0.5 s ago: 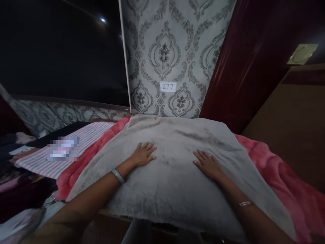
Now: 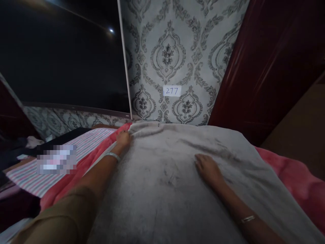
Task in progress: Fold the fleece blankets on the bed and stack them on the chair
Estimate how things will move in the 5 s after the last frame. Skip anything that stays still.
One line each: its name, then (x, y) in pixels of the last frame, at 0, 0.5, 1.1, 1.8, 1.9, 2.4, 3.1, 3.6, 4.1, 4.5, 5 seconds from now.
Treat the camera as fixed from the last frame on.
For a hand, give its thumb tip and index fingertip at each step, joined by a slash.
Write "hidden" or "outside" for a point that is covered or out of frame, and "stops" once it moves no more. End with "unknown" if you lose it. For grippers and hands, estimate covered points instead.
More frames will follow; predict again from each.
grey fleece blanket: (177, 172) (173, 168) (177, 174) (177, 174) (177, 174) (177, 174) (177, 174) (177, 174) (177, 174) (173, 188) (171, 190)
left hand: (131, 135)/(128, 134) (131, 129)/(129, 125) (167, 152)/(169, 145) (174, 160)/(173, 150) (174, 160)/(172, 149) (174, 161)/(172, 150) (175, 163)/(172, 151) (162, 157)/(157, 148) (116, 158)/(116, 153) (97, 168)/(95, 164) (83, 180)/(85, 181)
right hand: (199, 162)/(197, 156) (195, 164)/(193, 158) (189, 165)/(187, 156) (228, 165)/(228, 157) (244, 168)/(245, 159) (208, 161)/(205, 151) (223, 153)/(224, 145) (231, 172)/(233, 164) (241, 184)/(242, 176) (209, 206)/(204, 187) (210, 207)/(205, 187)

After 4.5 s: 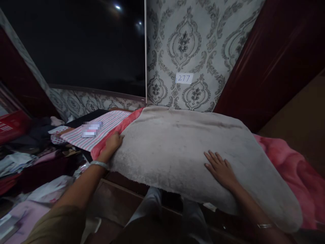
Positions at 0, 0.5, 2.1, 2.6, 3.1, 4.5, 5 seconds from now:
grey fleece blanket: (182, 149) (180, 149) (171, 148) (171, 146) (177, 145) (183, 149) (185, 162)
left hand: (123, 136)/(120, 134) (114, 143)/(114, 145) unknown
right hand: (205, 164)/(203, 154) (206, 165)/(204, 155) (248, 142)/(256, 139) (254, 142)/(265, 136) (260, 141)/(264, 135) (295, 154)/(289, 149) (297, 195)/(287, 183)

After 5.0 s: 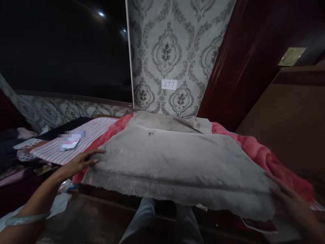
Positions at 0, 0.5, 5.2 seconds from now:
grey fleece blanket: (175, 166) (175, 166) (159, 158)
left hand: (101, 160)/(105, 154) (93, 166)/(103, 154) unknown
right hand: (269, 185)/(261, 175) (268, 177)/(264, 175) (228, 138)/(228, 138)

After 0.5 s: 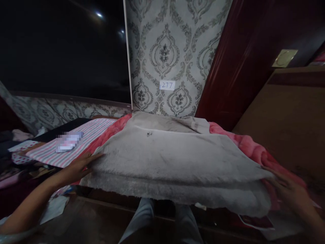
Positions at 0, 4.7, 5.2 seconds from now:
grey fleece blanket: (174, 166) (158, 159) (157, 159)
right hand: (263, 175)/(260, 173) (226, 137)/(225, 138) (222, 138)/(221, 138)

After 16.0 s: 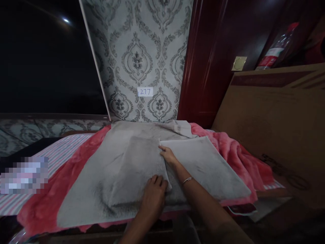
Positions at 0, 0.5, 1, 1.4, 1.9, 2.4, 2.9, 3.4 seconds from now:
left hand: (159, 190)/(167, 185) (158, 190)/(165, 181) (162, 195)/(171, 187) (166, 201)/(172, 189) (149, 188)/(148, 170) (149, 193)/(149, 172) (149, 196)/(149, 174) (149, 190)/(149, 172)
right hand: (159, 153)/(156, 146) (160, 153)/(158, 145) (165, 154)/(161, 145) (165, 155)/(161, 146) (145, 160)/(143, 150) (133, 154)/(131, 147) (131, 152)/(129, 146) (152, 162)/(151, 152)

